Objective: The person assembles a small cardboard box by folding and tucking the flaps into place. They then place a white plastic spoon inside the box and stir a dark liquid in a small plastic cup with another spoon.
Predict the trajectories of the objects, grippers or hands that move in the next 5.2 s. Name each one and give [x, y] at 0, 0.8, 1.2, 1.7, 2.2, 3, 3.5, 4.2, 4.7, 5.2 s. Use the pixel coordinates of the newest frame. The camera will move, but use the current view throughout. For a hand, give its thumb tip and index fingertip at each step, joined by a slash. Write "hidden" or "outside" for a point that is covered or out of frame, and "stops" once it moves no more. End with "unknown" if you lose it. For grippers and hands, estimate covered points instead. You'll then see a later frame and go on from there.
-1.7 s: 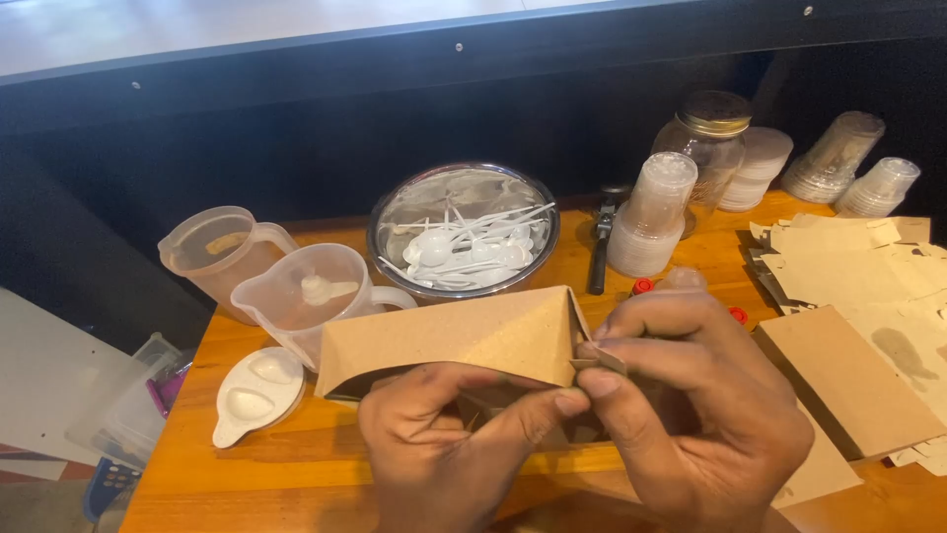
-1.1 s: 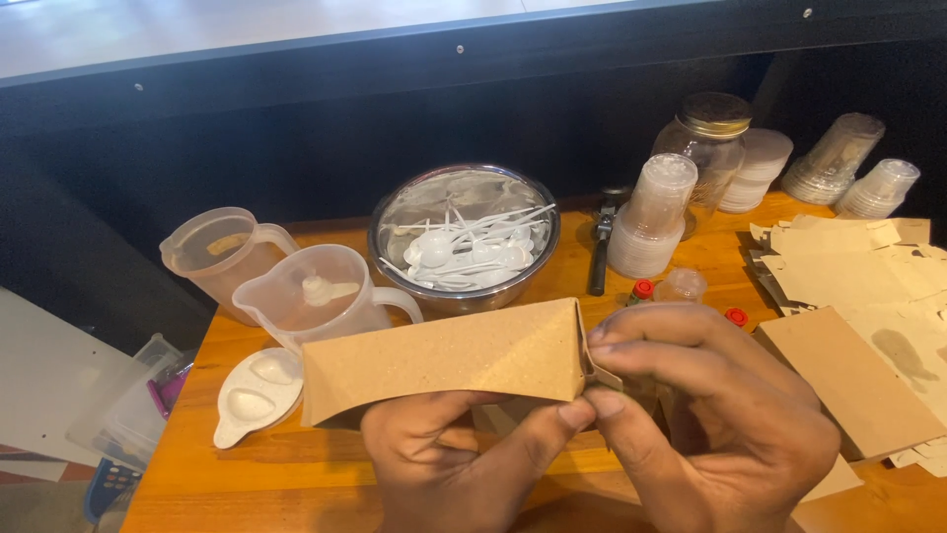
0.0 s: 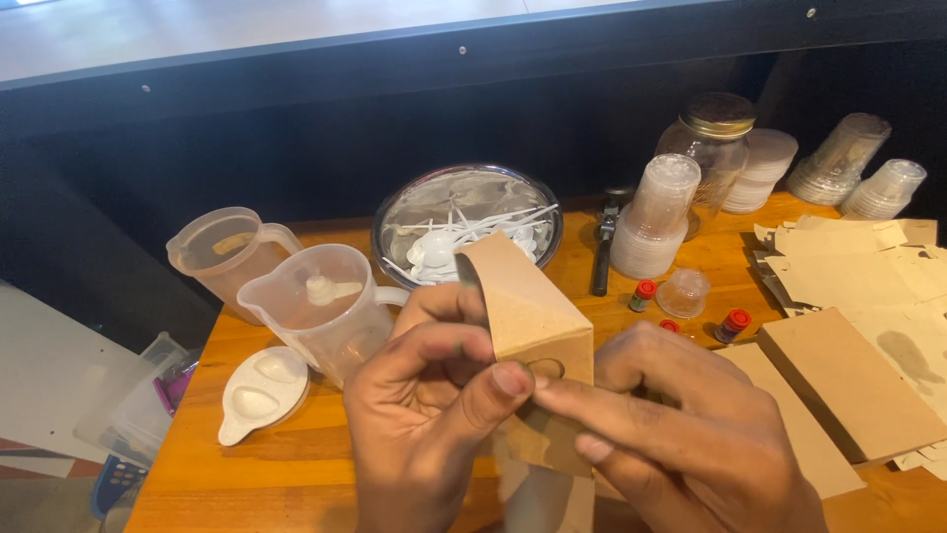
brown cardboard clamshell box: [533, 363] [504, 325] [569, 334] [561, 293] [489, 300] [485, 353] [489, 368] [530, 351] [495, 318] [499, 358]
left hand: [519, 378]/[498, 362] [447, 344]/[394, 313] [534, 499]/[505, 373] [574, 405]/[574, 338] [574, 373]/[545, 335] [464, 409]/[524, 392] [568, 364]/[579, 329] [615, 424]/[585, 350] [580, 391]/[591, 363] [554, 406]/[546, 338]
right hand: [590, 436]/[535, 373] [561, 509]/[585, 509] [615, 394]/[640, 374] [689, 423]/[826, 374] [660, 391]/[637, 336] [628, 376]/[635, 351] [620, 342]/[628, 324] [697, 320]/[696, 308] [680, 386]/[668, 370] [644, 374]/[638, 346]

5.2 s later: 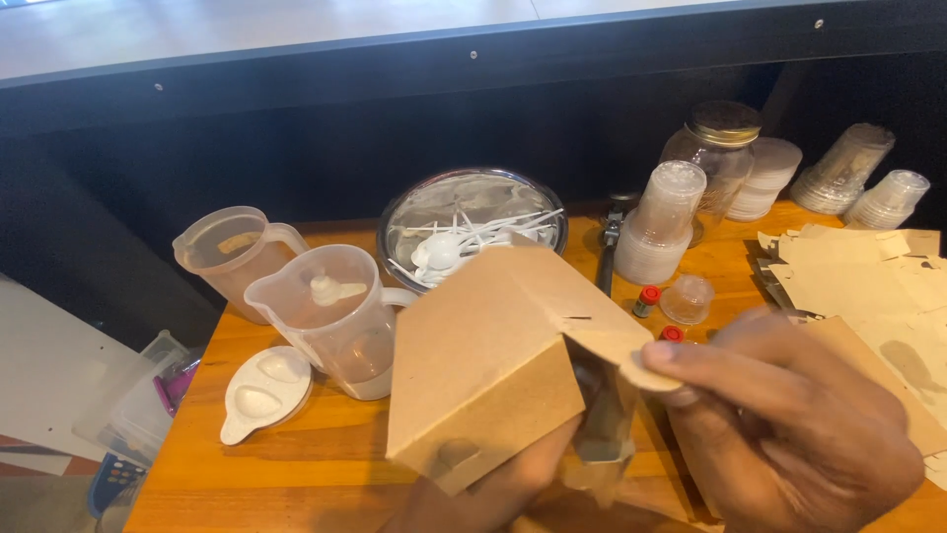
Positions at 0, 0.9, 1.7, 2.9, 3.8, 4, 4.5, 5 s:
brown cardboard clamshell box: [511, 358] [502, 362] [489, 347] [469, 339] [449, 328] [449, 331] [448, 334] [492, 379]
left hand: [564, 407]/[556, 340] [574, 389]/[536, 332] unknown
right hand: [659, 375]/[652, 347] [613, 317]/[656, 308] [601, 327]/[634, 326] [565, 421]/[598, 406] [592, 361]/[602, 360] [592, 346]/[609, 348] [587, 345]/[605, 349] [575, 489]/[643, 361]

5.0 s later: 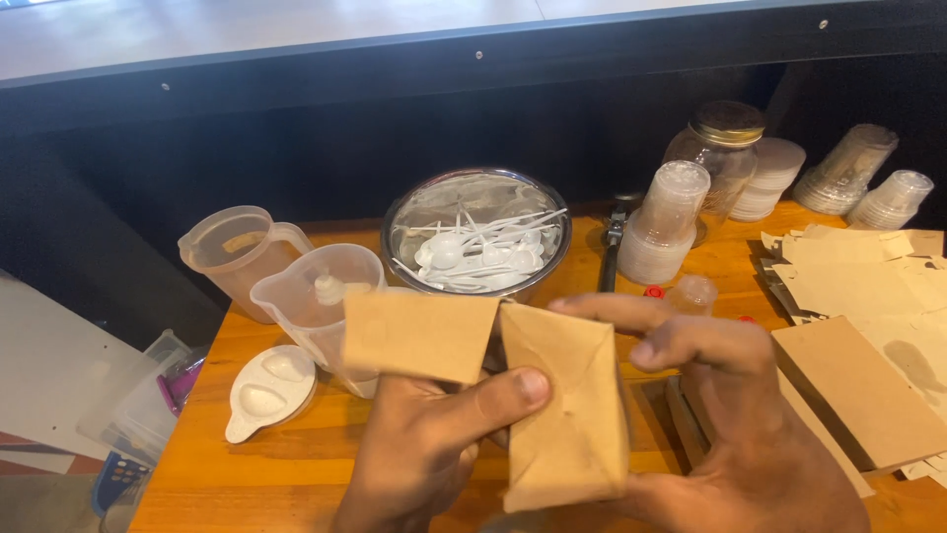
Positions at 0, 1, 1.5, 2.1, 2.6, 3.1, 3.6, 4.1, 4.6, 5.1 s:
brown cardboard clamshell box: [503, 378] [464, 281] [453, 266] [513, 303] [535, 355] [521, 348] [522, 342] [536, 350] [554, 354] [556, 339]
left hand: [539, 376]/[538, 323] [489, 316]/[483, 271] [486, 314]/[461, 255] [592, 403]/[560, 320] [582, 390]/[570, 343] [579, 387]/[565, 345] [581, 379]/[543, 383] [568, 370]/[528, 367] [584, 376]/[545, 357] [579, 377]/[522, 372]
right hand: [586, 487]/[655, 360] [545, 458]/[585, 377] [591, 390]/[562, 370] [594, 376]/[589, 371] [630, 342]/[634, 340] [618, 334]/[619, 336] [606, 332]/[611, 331] [627, 335]/[603, 338] [606, 334]/[614, 342] [597, 341]/[607, 350]

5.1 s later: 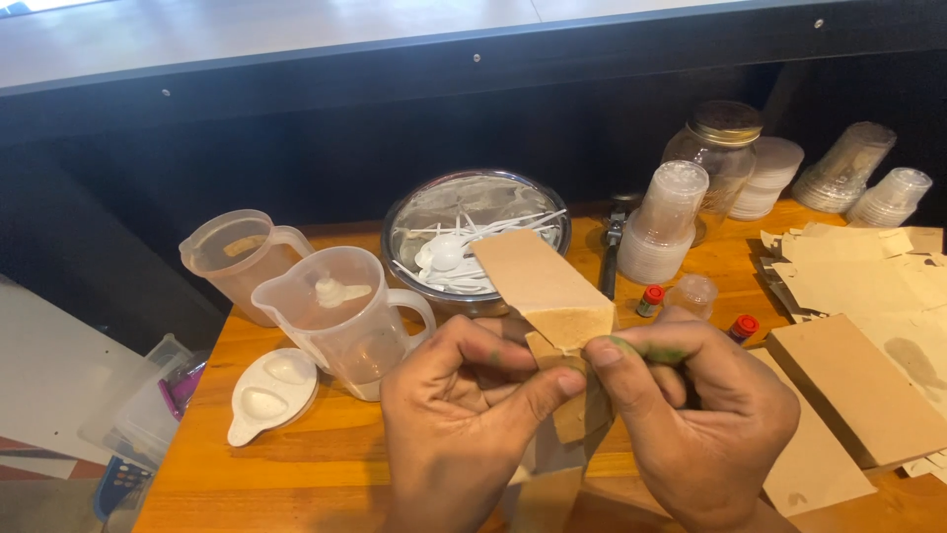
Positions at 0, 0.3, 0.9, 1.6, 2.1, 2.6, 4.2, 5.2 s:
brown cardboard clamshell box: [555, 338] [581, 327] [558, 362] [487, 353] [519, 346] [510, 341] [499, 500] outside
white plastic spoon: hidden hidden hidden hidden hidden hidden [492, 261] outside
left hand: [578, 375]/[521, 371] [583, 376]/[526, 365] [557, 359]/[475, 366] [452, 306]/[410, 295] [525, 340]/[470, 292] [532, 347]/[470, 312] outside outside
right hand: [596, 340]/[607, 348] [595, 342]/[609, 358] [660, 348]/[667, 403] [544, 438]/[527, 355] [567, 350]/[588, 365] [583, 351]/[603, 348] [492, 261]/[494, 260] [531, 512]/[529, 532]

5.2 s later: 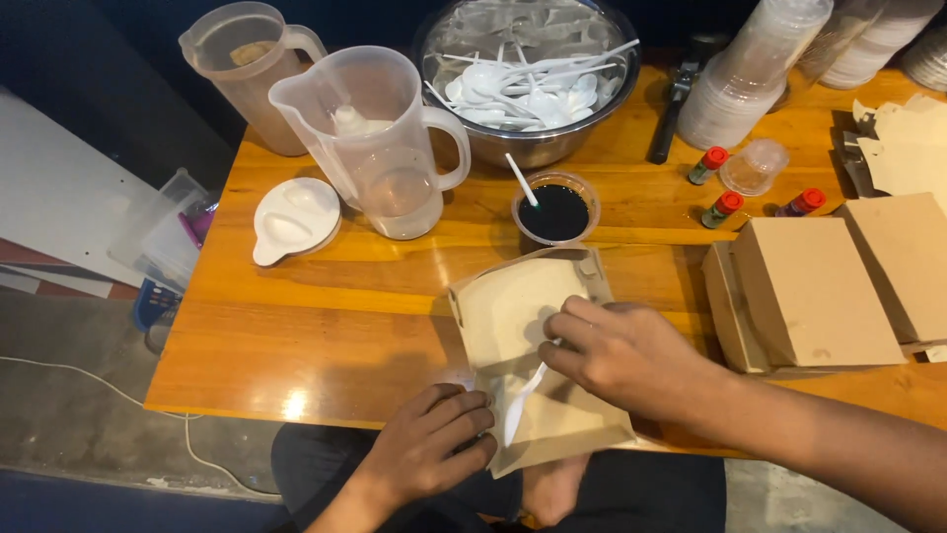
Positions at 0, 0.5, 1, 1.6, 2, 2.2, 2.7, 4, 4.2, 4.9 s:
brown cardboard clamshell box: [540, 360] [537, 349] [515, 353] [451, 369] [448, 369] [398, 312] [403, 298] stops
white plastic spoon: [524, 400] [518, 419] [406, 342] stops
small clear plastic cup: [755, 166] [755, 166] [755, 166] [747, 171] [755, 168] [751, 168] [757, 174] [773, 150] [772, 150] [775, 163]
left hand: [497, 437]/[488, 445] [488, 423]/[486, 427] [458, 426]/[458, 417] [370, 438]/[376, 408] [383, 445]/[370, 422] [376, 401]/[362, 401] [349, 421]/[307, 398] [358, 436]/[336, 396] stops
right hand: [564, 341]/[560, 358] [557, 376]/[555, 380] [743, 140]/[765, 138] [749, 169]/[778, 170] [759, 174]/[775, 132] [750, 185]/[764, 134] [743, 174]/[773, 145] [745, 160]/[785, 120] [751, 167]/[782, 124] [745, 162]/[779, 150]

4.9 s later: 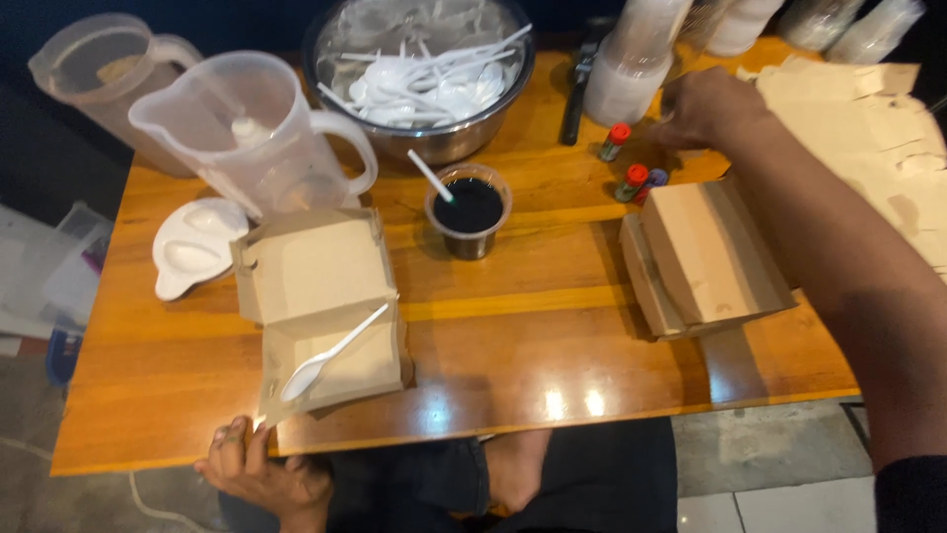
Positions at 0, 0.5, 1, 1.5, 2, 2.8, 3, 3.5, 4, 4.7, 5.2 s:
white plastic stirring spoon with green stain: [431, 176] [431, 176] [431, 176] [431, 176] [431, 176] [489, 190] [466, 196] [469, 189] [471, 190] [460, 183] [471, 182]
small clear plastic cup: [673, 133] [685, 150] [607, 221] [510, 310] [503, 324] stops
small clear plastic cup: hidden [684, 158] [654, 143] stops
left hand: [289, 465]/[262, 428] [289, 466]/[265, 430] [285, 487]/[252, 457] [474, 424]/[452, 385] [114, 402]/[104, 414] [79, 231]/[95, 287] [80, 227]/[98, 283] [90, 224]/[110, 280] [93, 225]/[107, 283] [90, 218]/[111, 280] [99, 218]/[110, 278]
right hand: [642, 136]/[673, 121] [650, 153]/[678, 106] [656, 87]/[689, 57] [540, 306]/[498, 285] [450, 214]/[465, 176] [487, 185]/[476, 160] [468, 192]/[461, 175] [466, 183]/[464, 166] [464, 183]/[463, 166] [458, 182]/[447, 173] [465, 174]/[458, 171]

